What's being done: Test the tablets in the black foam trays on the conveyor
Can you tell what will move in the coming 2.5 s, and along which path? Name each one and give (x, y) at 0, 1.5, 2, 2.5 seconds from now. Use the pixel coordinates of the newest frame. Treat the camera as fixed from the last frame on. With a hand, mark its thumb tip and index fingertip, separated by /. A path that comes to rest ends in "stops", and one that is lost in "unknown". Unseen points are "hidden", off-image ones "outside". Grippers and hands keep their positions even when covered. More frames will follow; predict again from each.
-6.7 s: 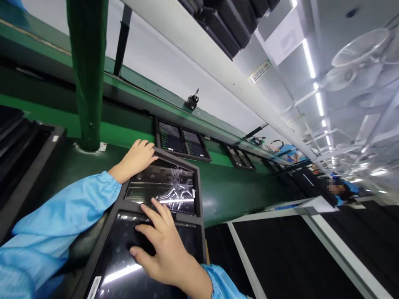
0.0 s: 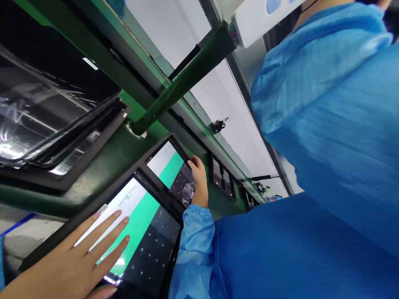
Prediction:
black foam tray with two tablets: (156, 189) (148, 186) stops
left hand: (109, 285)/(130, 246) (138, 272)/(152, 238) (163, 231)/(170, 210) (89, 213)/(108, 183)

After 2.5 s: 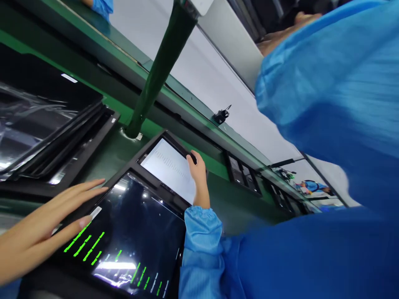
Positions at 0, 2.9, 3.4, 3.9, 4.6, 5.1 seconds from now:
black foam tray with two tablets: (153, 189) (198, 153) (195, 147) (202, 149) stops
left hand: (81, 216)/(99, 185) (189, 132)/(186, 131) (171, 141)/(168, 143) (165, 149)/(161, 149) (159, 139)/(158, 143) unknown
right hand: (188, 155)/(190, 151) outside/(369, 151) (246, 236)/(235, 229) (154, 186)/(159, 171) (132, 221)/(136, 199) (329, 200)/(331, 223)

